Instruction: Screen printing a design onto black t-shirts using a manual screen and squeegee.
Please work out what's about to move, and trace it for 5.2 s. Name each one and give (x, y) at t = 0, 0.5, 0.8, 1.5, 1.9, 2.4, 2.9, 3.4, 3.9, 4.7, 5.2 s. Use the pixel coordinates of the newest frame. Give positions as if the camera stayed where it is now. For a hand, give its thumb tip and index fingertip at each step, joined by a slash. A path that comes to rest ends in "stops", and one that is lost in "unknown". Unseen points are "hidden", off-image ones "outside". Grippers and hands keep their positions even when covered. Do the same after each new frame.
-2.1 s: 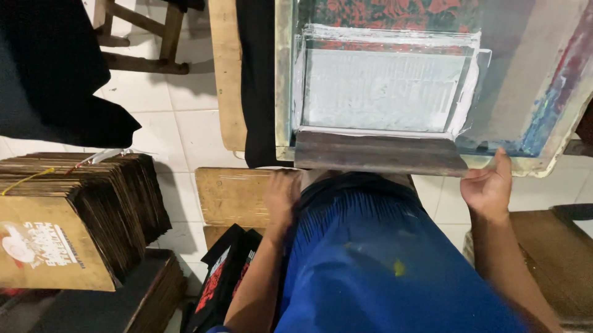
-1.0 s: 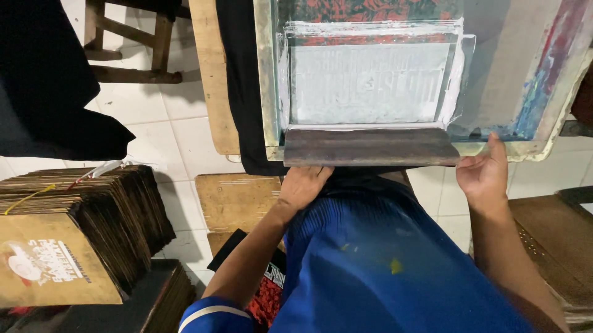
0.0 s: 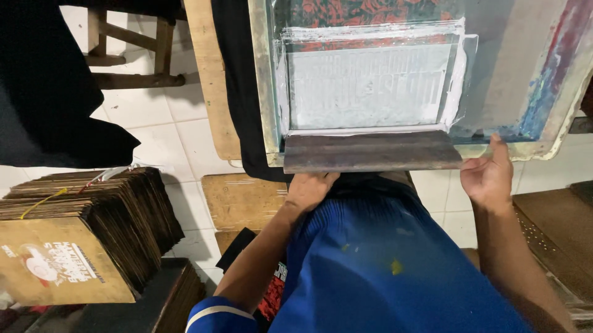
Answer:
dark wooden squeegee: (371, 153) (371, 153) (371, 153) (371, 153) (371, 153) (371, 153) (371, 153) (371, 153) (371, 153) (374, 116) (378, 90)
left hand: (327, 181)/(339, 169) (339, 183)/(344, 163) (337, 186)/(329, 178) (249, 105)/(237, 87) (263, 80)/(252, 54) stops
right hand: (492, 136)/(492, 137) (487, 137)/(494, 159) (488, 138)/(493, 145) (491, 140)/(489, 145) (490, 140)/(492, 144) (493, 141)/(490, 146) (492, 140)/(491, 143) (492, 139)/(488, 149) (530, 147)/(552, 152) (366, 127)/(366, 111) (369, 98)/(369, 78)

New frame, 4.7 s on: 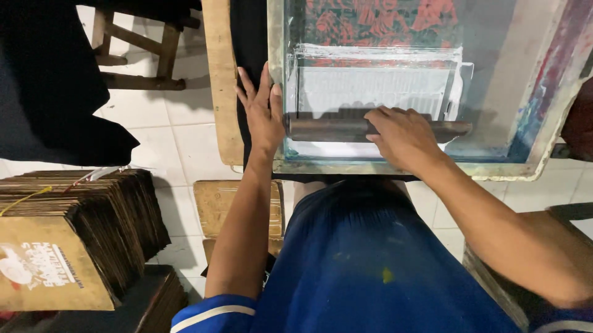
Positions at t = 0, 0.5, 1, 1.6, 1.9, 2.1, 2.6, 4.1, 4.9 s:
screen printing frame with mesh: (422, 76) (419, 74) (418, 67) (410, 74) (407, 73) (411, 73) (417, 72) (412, 73) (401, 75)
dark wooden squeegee: (378, 129) (383, 105) (374, 114) (405, 75) (403, 120) (380, 132) (392, 126) (394, 114) (378, 89)
right hand: (370, 139)/(370, 123) (374, 112)/(375, 93) (377, 112)/(364, 102) (405, 88)/(401, 67) (407, 133)/(404, 112) (388, 148)/(376, 125) (392, 135)/(383, 117) (395, 124)/(393, 104) (375, 86)/(353, 89)

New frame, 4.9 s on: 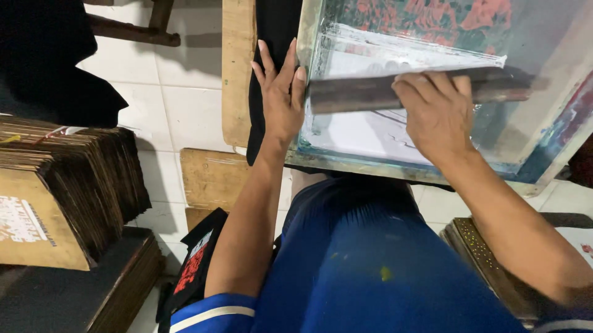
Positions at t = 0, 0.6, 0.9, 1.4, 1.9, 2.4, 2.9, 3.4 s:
screen printing frame with mesh: (449, 79) (458, 72) (454, 75) (452, 73) (459, 71) (457, 75) (463, 80) (463, 81)
dark wooden squeegee: (419, 90) (434, 67) (413, 112) (429, 66) (405, 131) (412, 95) (392, 149) (563, 306)
right hand: (419, 87)/(393, 86) (431, 85)/(423, 62) (419, 119)/(400, 101) (428, 80)/(417, 56) (408, 145)/(395, 123) (427, 102)/(405, 84) (404, 151)/(388, 143) (496, 144)/(522, 131)

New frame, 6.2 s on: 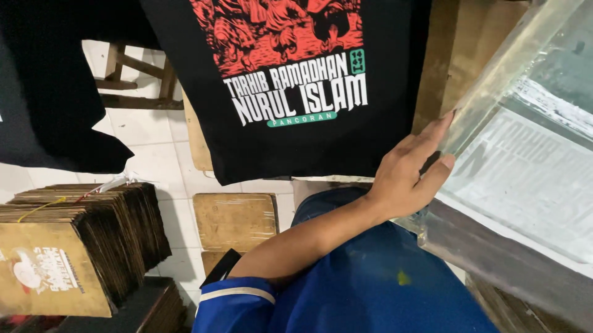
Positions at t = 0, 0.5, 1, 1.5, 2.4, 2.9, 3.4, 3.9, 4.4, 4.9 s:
screen printing frame with mesh: (556, 139) (502, 166) (400, 89) (352, 77) (356, 82) (355, 82) (358, 85) (356, 82) stops
left hand: (450, 161)/(449, 116) (402, 182)/(402, 137) (248, 119)/(247, 94) (217, 115)/(213, 96) (222, 121)/(217, 104) stops

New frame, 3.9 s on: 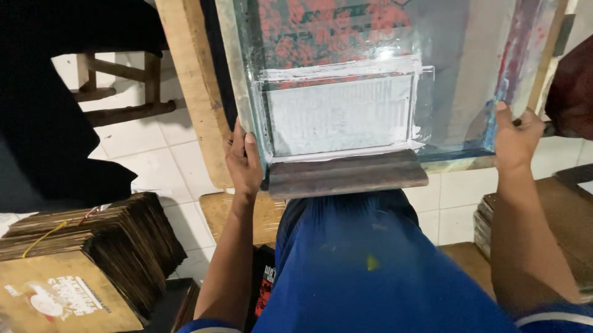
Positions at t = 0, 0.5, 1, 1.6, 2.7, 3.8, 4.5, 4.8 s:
black printed t-shirt: (324, 60) (324, 60) (324, 60) (324, 60) (324, 60) (336, 56) (333, 62) (334, 63)
left hand: (247, 138)/(236, 119) (248, 137)/(234, 119) (248, 137)/(237, 118) (249, 137)/(237, 119) (248, 138)/(239, 118) (302, 180)/(302, 178) (298, 189)/(301, 185) (301, 185)/(300, 187)
right hand: (503, 103)/(509, 117) (499, 104)/(500, 110) (501, 105)/(502, 108) (501, 104)/(502, 112) (503, 98)/(519, 124) (504, 102)/(511, 122) (502, 105)/(515, 125) (502, 106)/(518, 127)

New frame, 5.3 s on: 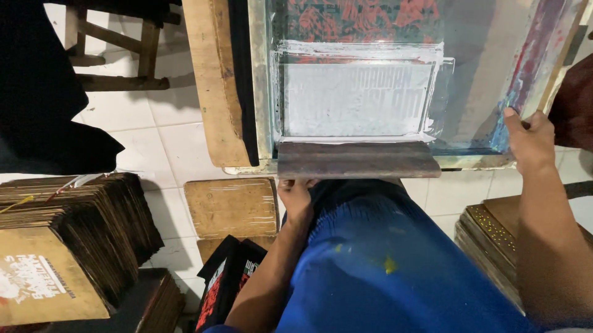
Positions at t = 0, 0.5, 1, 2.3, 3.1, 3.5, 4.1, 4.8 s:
left hand: (303, 173)/(301, 168) (319, 170)/(312, 170) (323, 168)/(320, 170) (328, 172)/(319, 168) (321, 175)/(317, 167) (229, 152)/(225, 141) (257, 88)/(247, 63) (257, 86)/(248, 63)
right hand: (509, 109)/(514, 118) (508, 108)/(530, 129) (508, 107)/(524, 126) (506, 108)/(516, 121) (507, 109)/(514, 119) (508, 109)/(517, 125) stops

